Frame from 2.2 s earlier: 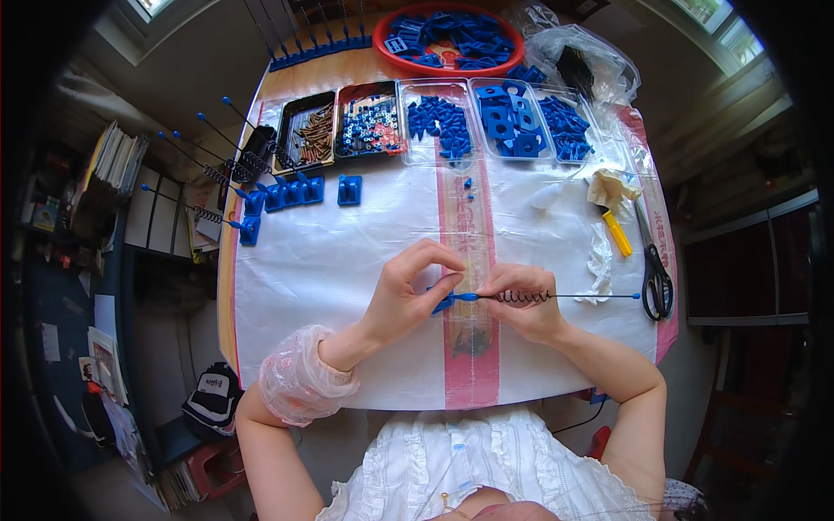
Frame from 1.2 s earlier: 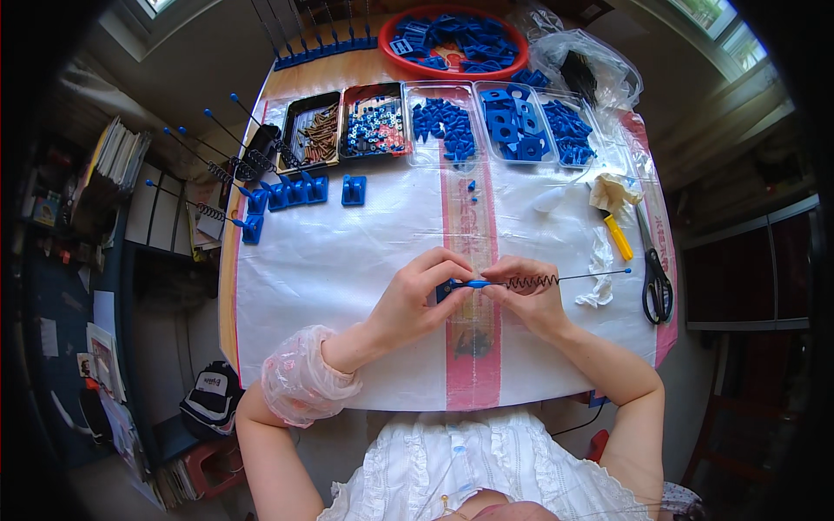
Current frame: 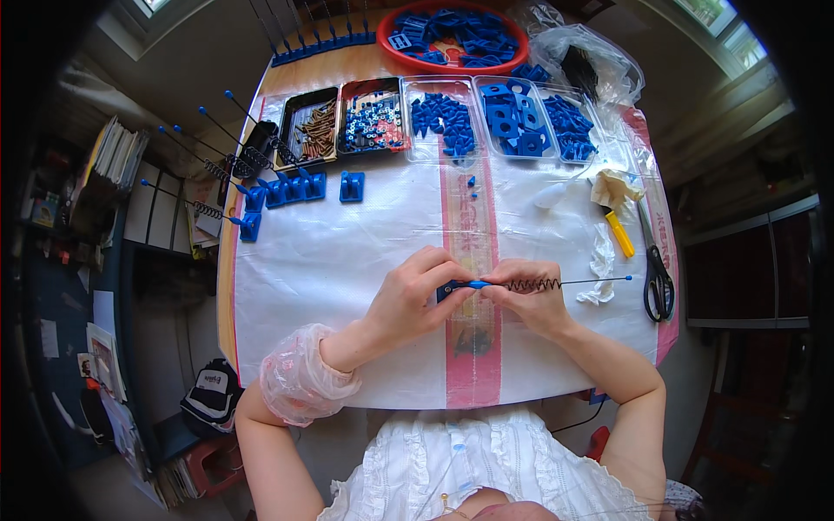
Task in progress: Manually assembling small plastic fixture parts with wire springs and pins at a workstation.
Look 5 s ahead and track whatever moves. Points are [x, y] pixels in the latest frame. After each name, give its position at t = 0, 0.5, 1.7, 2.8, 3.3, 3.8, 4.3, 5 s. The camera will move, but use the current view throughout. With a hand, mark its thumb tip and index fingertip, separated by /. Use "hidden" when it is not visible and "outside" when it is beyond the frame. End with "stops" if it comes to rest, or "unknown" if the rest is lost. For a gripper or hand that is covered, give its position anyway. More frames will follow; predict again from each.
left hand: [466, 291]/[470, 278] [464, 294]/[470, 281] [465, 294]/[470, 282] [469, 302]/[476, 314] [470, 306]/[476, 316] [473, 305]/[476, 305] [472, 295]/[470, 287] [473, 294]/[479, 306]
right hand: [486, 291]/[482, 281] [486, 291]/[483, 283] [486, 293]/[484, 284] [484, 307]/[484, 298] [484, 311]/[483, 301] [486, 300]/[487, 292] [488, 289]/[487, 283] [491, 293]/[491, 287]

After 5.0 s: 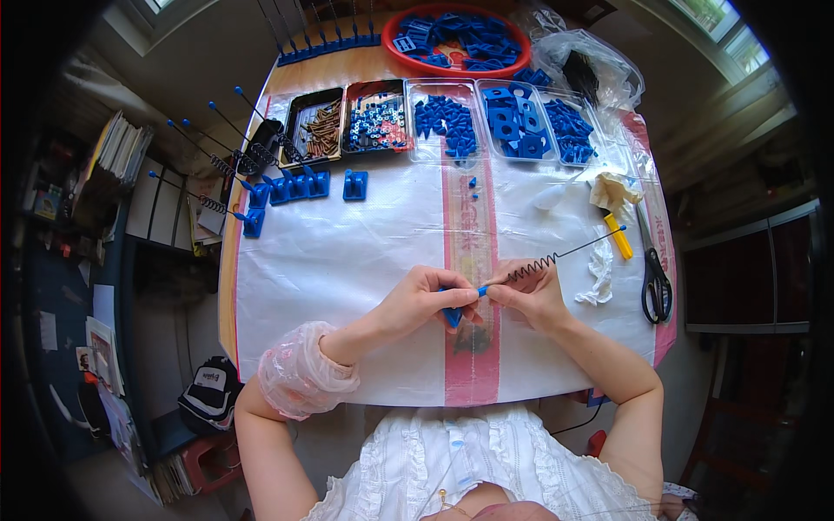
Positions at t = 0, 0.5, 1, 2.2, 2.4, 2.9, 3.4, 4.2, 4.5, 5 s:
left hand: [473, 292]/[478, 304] [470, 294]/[476, 304] [470, 297]/[464, 295] [472, 281]/[474, 273] stops
right hand: [490, 292]/[490, 285] [488, 292]/[488, 286] [488, 292]/[487, 286] [490, 277]/[487, 267] [488, 279]/[487, 268] [487, 283]/[484, 271] [490, 287]/[488, 277] stops

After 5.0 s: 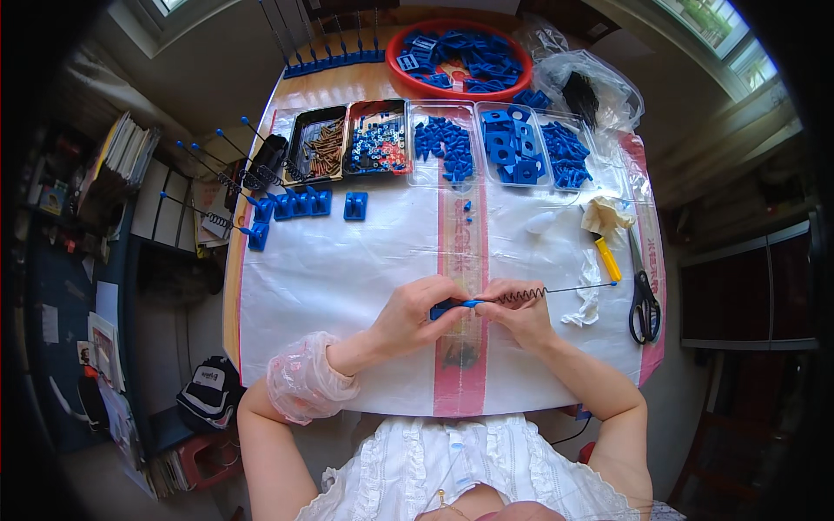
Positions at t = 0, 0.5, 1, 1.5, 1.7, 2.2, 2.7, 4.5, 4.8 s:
black spring wire with blue base and tip: [516, 296] [499, 268] [502, 267] [514, 289] [479, 268] [265, 227] [249, 216] [241, 221] [241, 221]
blue rectangular plastic base: [354, 206] [354, 206] [354, 206] [354, 206] [354, 206] [354, 206] [354, 206] [354, 206] [394, 223]
left hand: [462, 312]/[465, 299] [444, 294]/[444, 288] [438, 292]/[437, 288] [455, 300]/[458, 292] [455, 301]/[454, 290] [292, 247]/[282, 244] [275, 236]/[267, 233] [355, 203]/[339, 196] [385, 209]/[378, 209]
right hand: [478, 309]/[477, 300] [497, 284]/[489, 260] [593, 234]/[588, 227] [597, 255]/[595, 246] [594, 279]/[596, 246] [540, 283]/[535, 257] [512, 306]/[501, 298] [494, 321]/[487, 312] [499, 315]/[494, 309]

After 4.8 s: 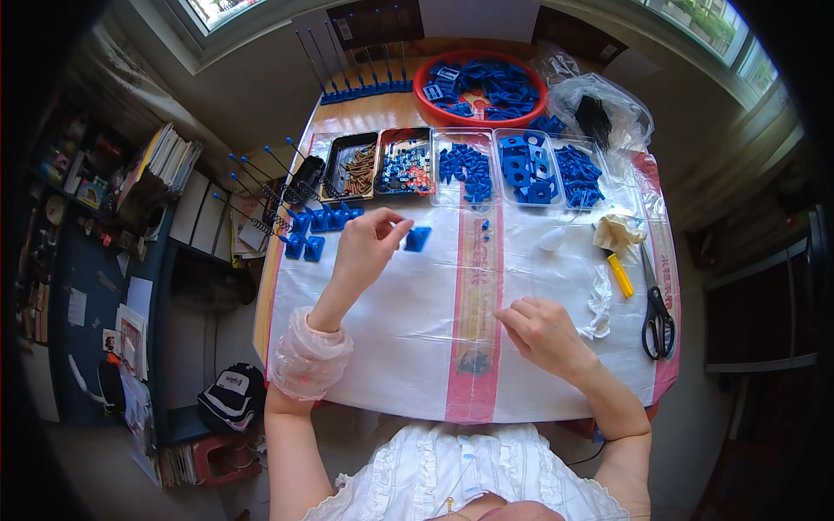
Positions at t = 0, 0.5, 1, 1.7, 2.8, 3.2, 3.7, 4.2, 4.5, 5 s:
blue rectangular plastic base: [417, 238] [461, 289] [444, 272] [443, 277] stops
left hand: [409, 226]/[403, 226] [450, 267]/[455, 272] [442, 272]/[440, 266] [442, 279]/[441, 269] [440, 284]/[437, 269] [444, 287]/[438, 253] [437, 280]/[434, 258] stops
right hand: [511, 326]/[506, 320] [508, 314]/[506, 308] [511, 310]/[509, 304] [630, 262]/[628, 249] [630, 204]/[630, 200] [603, 127]/[602, 124] [594, 121]/[593, 117] [583, 116]/[590, 114] [580, 115]/[586, 112] [587, 112]/[598, 114]

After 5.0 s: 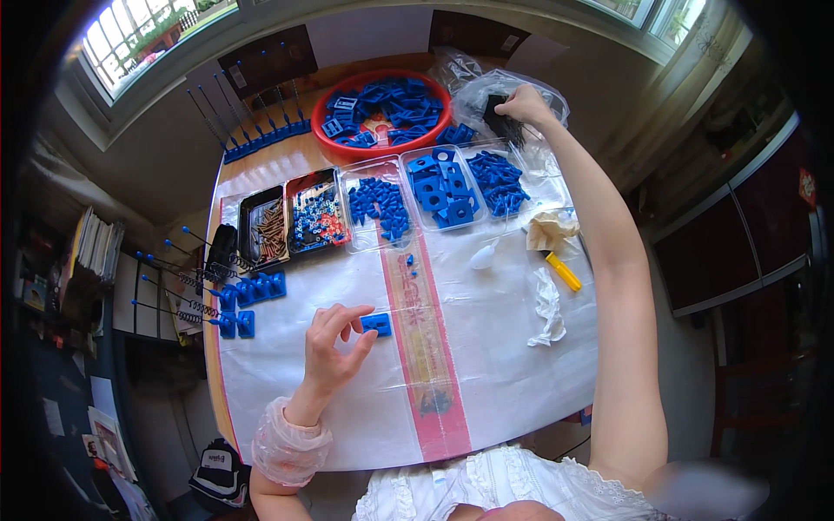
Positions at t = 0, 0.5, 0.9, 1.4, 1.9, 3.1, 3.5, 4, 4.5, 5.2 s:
bare black spring wire: hidden [572, 186] [444, 356] [447, 357] [397, 272] [367, 290] [361, 304] [371, 290] [524, 266] [563, 277]
tiny blue plastic cap: [413, 275] [413, 275] [413, 275] [413, 275] [413, 275] [413, 275] [413, 275] [413, 275] [413, 275] [431, 312]
left hand: [371, 332]/[369, 313] [373, 333]/[374, 316] [434, 369]/[438, 344] [441, 366]/[443, 352] [371, 333]/[366, 309] [376, 328]/[380, 317] [375, 327]/[374, 319] [377, 328]/[376, 316] [376, 327]/[367, 303] [406, 275]/[409, 272]
right hand: [494, 110]/[506, 110] [564, 189]/[554, 185] [463, 367]/[456, 360] [453, 373]/[449, 365] [385, 304]/[390, 294] [365, 313]/[372, 307] [364, 319]/[364, 314] [366, 311]/[369, 302] [492, 286]/[486, 274] [540, 290]/[534, 283]

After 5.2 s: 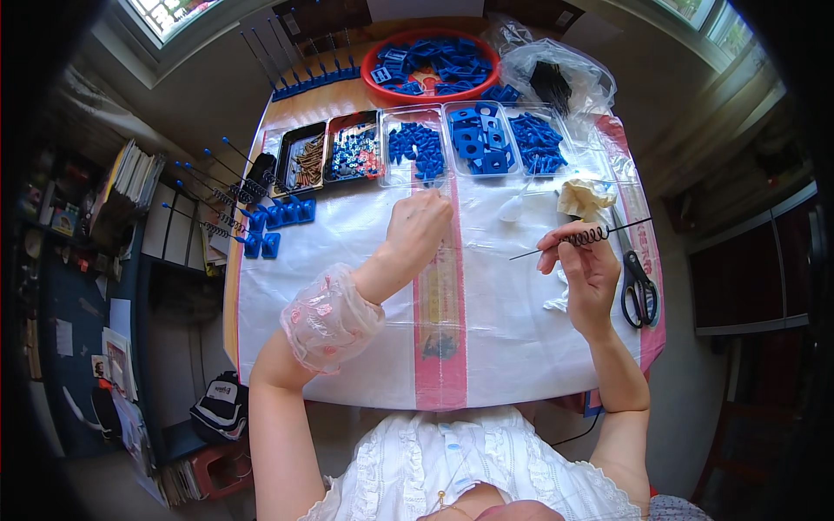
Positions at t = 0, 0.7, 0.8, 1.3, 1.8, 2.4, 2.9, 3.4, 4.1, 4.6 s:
bare black spring wire: [585, 236] [559, 289] [560, 292] [554, 295] [552, 299] [545, 307] [567, 291] [558, 290] [459, 305] [372, 246]
tiny blue plastic cap: [450, 255] [463, 298] [464, 300] [464, 300] hidden hidden hidden hidden [436, 233] [436, 233]
left hand: [435, 218]/[437, 216] [460, 302]/[461, 293] [460, 304]/[463, 295] [461, 308]/[465, 298] [461, 309]/[465, 300] [464, 312]/[465, 303] [432, 281]/[435, 276] [430, 238]/[440, 232] [455, 312]/[463, 289] [380, 252]/[375, 237]
right hand: [560, 245]/[556, 236] [537, 299]/[528, 282] [537, 300]/[527, 284] [534, 306]/[524, 286] [529, 308]/[520, 289] [522, 311]/[515, 296] [545, 298]/[537, 282] [529, 296]/[526, 281] [468, 312]/[463, 290] [516, 226]/[528, 202]

